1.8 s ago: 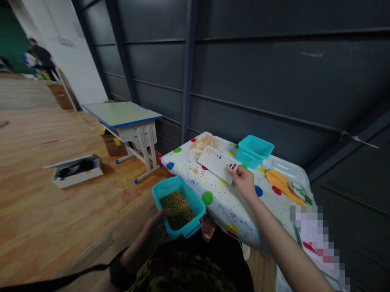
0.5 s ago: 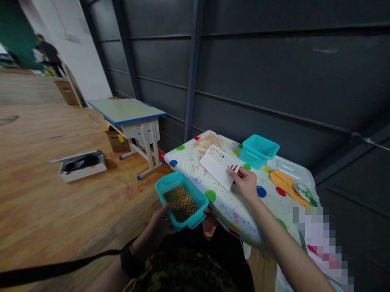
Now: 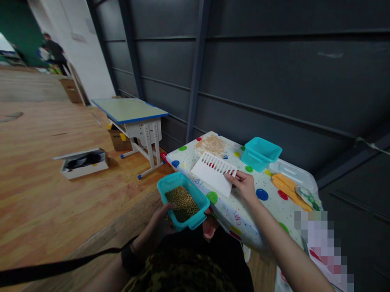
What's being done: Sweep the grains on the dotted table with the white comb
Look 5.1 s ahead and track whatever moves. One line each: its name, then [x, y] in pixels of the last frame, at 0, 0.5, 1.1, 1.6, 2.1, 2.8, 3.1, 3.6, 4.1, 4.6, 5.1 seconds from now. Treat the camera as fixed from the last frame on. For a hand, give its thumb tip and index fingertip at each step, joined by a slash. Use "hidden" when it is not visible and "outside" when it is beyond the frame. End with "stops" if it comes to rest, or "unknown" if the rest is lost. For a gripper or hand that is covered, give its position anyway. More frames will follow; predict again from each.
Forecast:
white plastic comb: [214, 173] [214, 169] [211, 173] [238, 160] [231, 163] [225, 162] [218, 167] [215, 170] [214, 170] [219, 160] [213, 159]
right hand: [225, 175]/[225, 178] [224, 170]/[222, 171] [224, 173]/[224, 174] [247, 164]/[245, 170] [242, 166]/[243, 175] [235, 168]/[241, 180] [230, 171]/[236, 183] [227, 173]/[232, 184] [227, 173]/[228, 178] [228, 165]/[232, 175] [225, 164]/[231, 174]

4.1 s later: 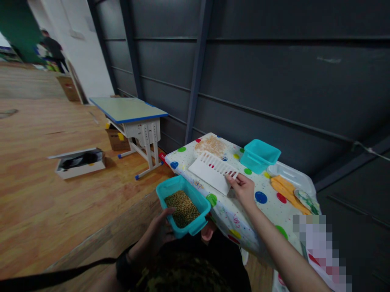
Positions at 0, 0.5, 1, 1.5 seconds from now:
white plastic comb: [213, 172] [218, 162] [213, 161] [210, 168]
right hand: [227, 175]/[227, 181] [228, 167]/[232, 177] [224, 166]/[230, 176] [222, 171]/[230, 182]

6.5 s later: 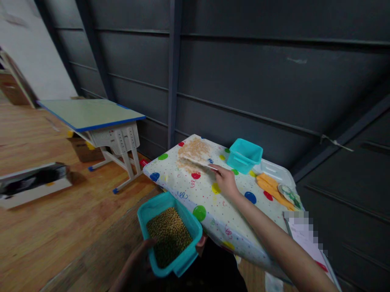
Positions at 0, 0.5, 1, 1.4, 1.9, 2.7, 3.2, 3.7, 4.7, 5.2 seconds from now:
white plastic comb: [200, 165] [208, 169] [205, 173] [198, 172] [204, 181] [216, 195] [212, 199] [210, 205] [207, 189] [204, 193]
right hand: [215, 172]/[207, 167] [221, 177]/[214, 173] [220, 181]/[211, 176] [214, 180]/[204, 175] [222, 189]/[212, 183] [235, 206]/[225, 199] [229, 209]/[220, 201] [229, 223]/[220, 212] [221, 198]/[216, 194] [219, 203]/[213, 199]

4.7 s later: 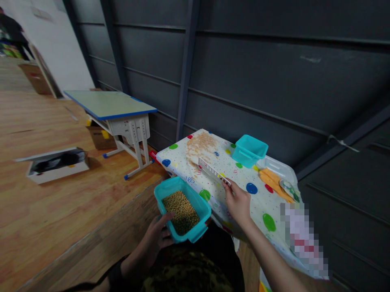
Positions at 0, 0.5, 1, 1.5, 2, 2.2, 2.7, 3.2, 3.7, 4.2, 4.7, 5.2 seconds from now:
white plastic comb: [213, 175] [210, 178] [203, 185] [208, 164] [200, 160] [200, 164] [198, 166] [198, 165] [198, 169] [199, 175] [204, 167] [205, 163]
right hand: [225, 183]/[220, 180] [223, 187]/[217, 184] [219, 196]/[211, 193] [218, 176]/[214, 175] [213, 172]/[209, 170] [212, 173]/[207, 172] [211, 175]/[206, 173] [211, 175]/[206, 173] [210, 177]/[205, 175] [211, 182]/[206, 181] [214, 177]/[210, 176] [216, 174]/[211, 172]

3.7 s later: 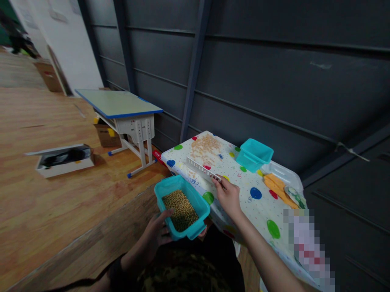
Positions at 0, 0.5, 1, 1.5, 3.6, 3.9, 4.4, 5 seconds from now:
white plastic comb: [203, 171] [203, 177] [209, 169] [210, 166] [196, 163] [195, 163] [198, 162] [195, 164]
right hand: [215, 179]/[210, 178] [216, 185]/[211, 184] [219, 180]/[215, 179] [221, 177]/[216, 175] [206, 169]/[203, 167] [206, 169]/[203, 168] [207, 168]/[205, 172] [206, 169]/[205, 172]

